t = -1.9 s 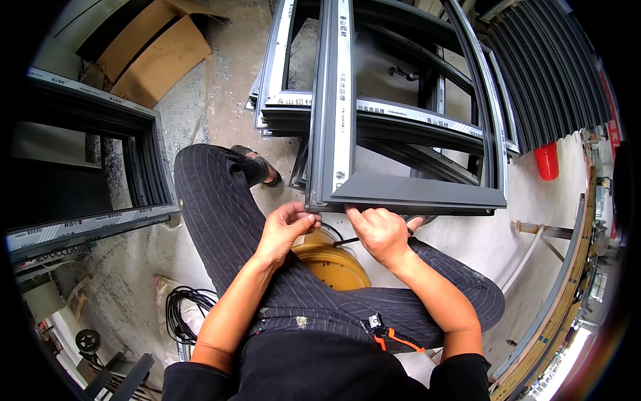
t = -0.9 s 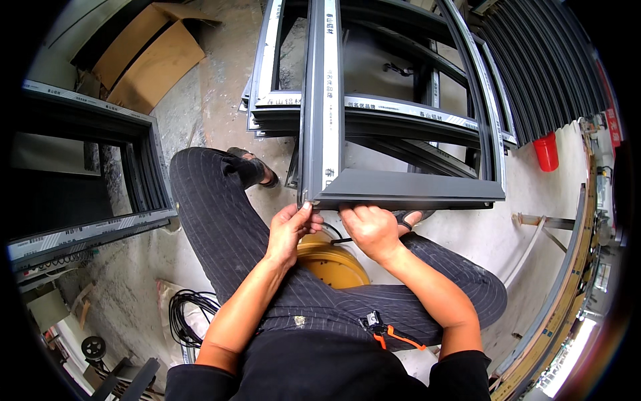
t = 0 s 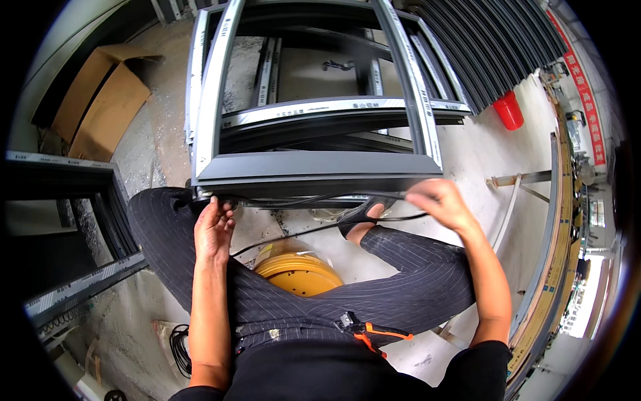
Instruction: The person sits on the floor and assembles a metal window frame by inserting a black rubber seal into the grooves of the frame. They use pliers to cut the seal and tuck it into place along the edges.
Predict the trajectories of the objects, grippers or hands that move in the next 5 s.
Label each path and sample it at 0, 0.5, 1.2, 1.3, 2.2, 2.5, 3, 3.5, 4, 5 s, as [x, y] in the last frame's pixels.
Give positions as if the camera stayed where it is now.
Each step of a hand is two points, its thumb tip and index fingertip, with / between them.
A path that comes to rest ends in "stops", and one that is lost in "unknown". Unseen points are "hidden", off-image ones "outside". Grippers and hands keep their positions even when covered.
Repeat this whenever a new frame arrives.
dark gray metal window frame: [316, 70] [325, 72] [332, 72] [330, 71] [331, 72] [330, 72] [330, 70] [331, 87] stops
orange-handled pliers: [365, 330] [365, 330] [365, 330] [365, 330] [365, 330] [365, 330] [365, 330] [365, 330] [365, 330] [354, 307]
black rubber seal strip: [320, 198] [308, 201] [306, 196] [304, 196] [304, 195] [303, 195] [302, 194] [336, 215] [334, 243] [300, 233]
left hand: [212, 199]/[220, 201] [206, 200]/[216, 203] [207, 199]/[217, 200] [208, 199]/[218, 201] [208, 200]/[222, 202] [209, 200]/[223, 201] [209, 200]/[222, 201] [302, 238]/[300, 226] [328, 251]/[324, 245] [295, 242]/[290, 245]
right hand: [412, 199]/[411, 196] [377, 207]/[375, 203] [376, 198]/[377, 192] [376, 197]/[377, 192] [381, 200]/[382, 196] [379, 196]/[383, 197] [377, 197]/[379, 197] [360, 234]/[357, 229] [351, 254]/[352, 236] [350, 298]/[342, 293]

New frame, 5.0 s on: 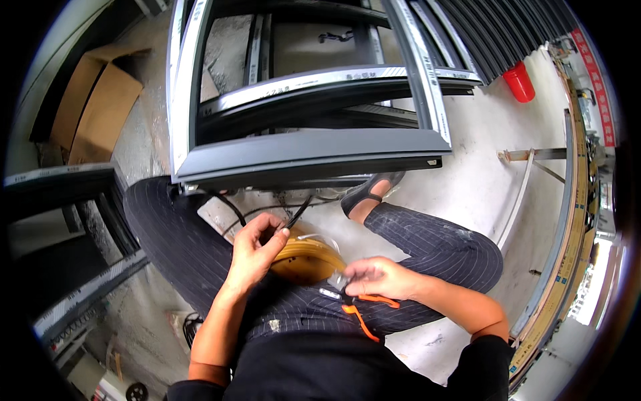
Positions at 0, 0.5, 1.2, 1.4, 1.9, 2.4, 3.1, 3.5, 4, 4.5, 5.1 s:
orange-handled pliers: [353, 300] [317, 295] [314, 274] [318, 275] [322, 264] [323, 266] [326, 260] [348, 241] [382, 329] [374, 326] [374, 326]
black rubber seal strip: [292, 221] [310, 235] [302, 235] [305, 235] [304, 240] [310, 247] [305, 247] [226, 212] [246, 206] [259, 213] [277, 184]
left hand: [287, 231]/[283, 234] [300, 248]/[296, 248] [293, 248]/[296, 247] [297, 249]/[299, 247] [295, 255]/[290, 253] [301, 263]/[295, 265] [301, 260]/[298, 261] [308, 235]/[304, 231] [338, 227]/[341, 203] [345, 249]/[357, 232] [199, 185]/[207, 187]
right hand: [349, 289]/[341, 283] [325, 302]/[313, 285] [324, 286]/[315, 266] [311, 309]/[319, 261] [335, 288]/[318, 266] [337, 291]/[320, 268] [337, 283]/[324, 261] [347, 262]/[331, 240] [378, 342]/[383, 323] [344, 250]/[332, 210] [365, 182]/[351, 169]

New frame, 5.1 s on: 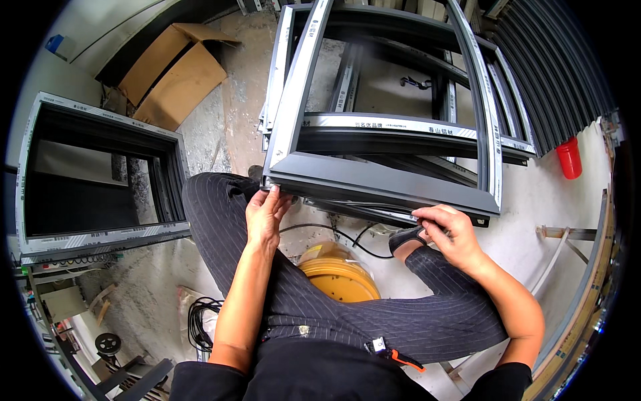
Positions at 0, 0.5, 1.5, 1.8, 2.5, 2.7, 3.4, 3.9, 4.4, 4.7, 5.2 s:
black rubber seal strip: [351, 207] [349, 207] [373, 214] [377, 215] [392, 215] [396, 216] [403, 214] [378, 211] [392, 206] stops
left hand: [275, 185]/[280, 190] [284, 189]/[287, 194] [332, 196]/[332, 197] [344, 199]/[346, 201] [374, 207]/[375, 208] [380, 208]/[381, 209] [401, 211]/[404, 216] [281, 187]/[290, 194] [406, 229]/[416, 217] [409, 223]/[418, 212] [404, 221]/[410, 214]
right hand: [426, 225]/[419, 210] [426, 236]/[419, 208] [421, 234]/[420, 217] [422, 231]/[421, 217] [420, 235]/[419, 219] [420, 234]/[419, 221] [428, 233]/[430, 224] [442, 233]/[445, 232] [436, 230]/[439, 230] stops

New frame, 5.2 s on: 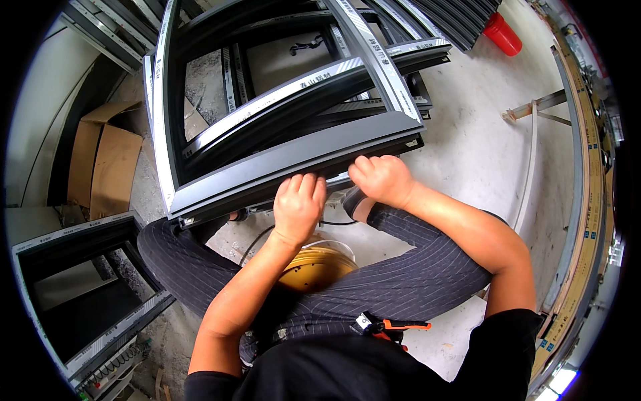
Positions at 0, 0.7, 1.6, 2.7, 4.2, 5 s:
dark gray metal window frame: [266, 72] [269, 72] [274, 71] [269, 71] [249, 72] [238, 63]
left hand: [319, 189]/[320, 180] [327, 188]/[331, 176] [325, 185]/[326, 177] [326, 210]/[332, 191] [310, 180]/[313, 186] [199, 220]/[212, 221]
right hand: [362, 177]/[364, 177] [361, 179]/[365, 179] [360, 178]/[363, 177] [359, 175]/[361, 174] [371, 146]/[369, 140] [380, 113]/[384, 104]

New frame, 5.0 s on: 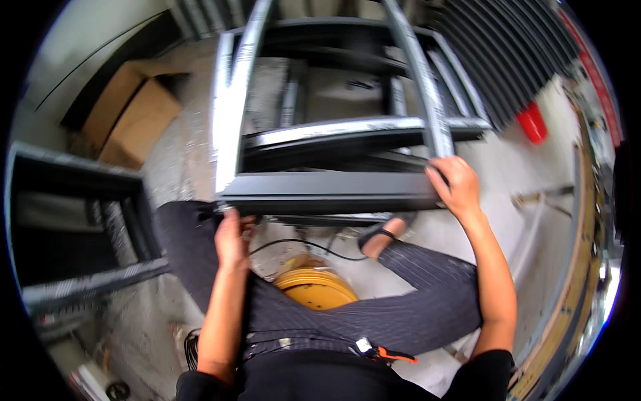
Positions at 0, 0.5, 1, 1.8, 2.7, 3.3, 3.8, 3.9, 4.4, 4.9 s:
dark gray metal window frame: [333, 85] [284, 76] [215, 102] [175, 102] [179, 130] [181, 162] [180, 161] [178, 160] [98, 163] [67, 229]
left hand: [233, 210]/[244, 216] [269, 220]/[292, 227] [210, 268]/[226, 255] [252, 222]/[227, 220] [199, 199]/[198, 204] [198, 213]/[202, 213] [196, 214]/[201, 213] [194, 212]/[199, 212] [143, 252]/[148, 247] [153, 256]/[154, 252]
right hand: [431, 172]/[436, 165] [366, 202]/[385, 191] [196, 223]/[229, 217] [183, 173]/[199, 165] [351, 103]/[376, 109] [237, 168]/[252, 162] [322, 90]/[317, 103] [315, 86]/[317, 101] unknown

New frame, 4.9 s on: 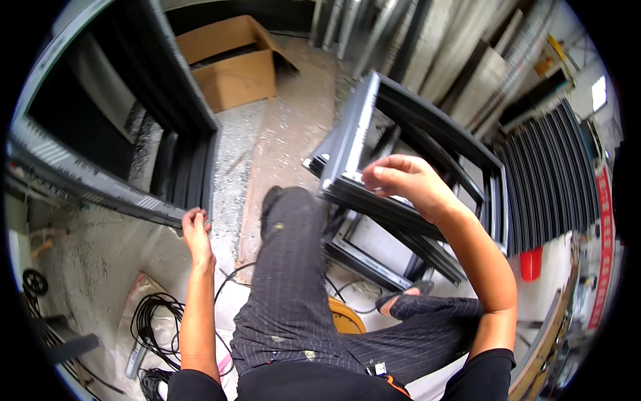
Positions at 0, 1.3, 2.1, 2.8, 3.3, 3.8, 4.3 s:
dark gray metal window frame: [115, 115] [154, 132] stops
orange-handled pliers: [388, 378] [388, 378] [388, 378] [378, 388] [394, 313] [385, 299] [454, 235]
long black rubber seal cord: [238, 270] [314, 286] [375, 262] [352, 257] [326, 298] [352, 283] [329, 238]
left hand: [196, 213]/[197, 209] [345, 244]/[336, 242] [376, 281]/[373, 293] [359, 270]/[360, 275] [378, 310]/[379, 318] [366, 295]/[370, 301] [344, 254]/[348, 260]
right hand: [374, 170]/[365, 175] [318, 296]/[317, 296] [439, 241]/[430, 239] [374, 390]/[369, 378] [396, 317]/[396, 291] [378, 312]/[379, 294] [444, 251]/[441, 246]

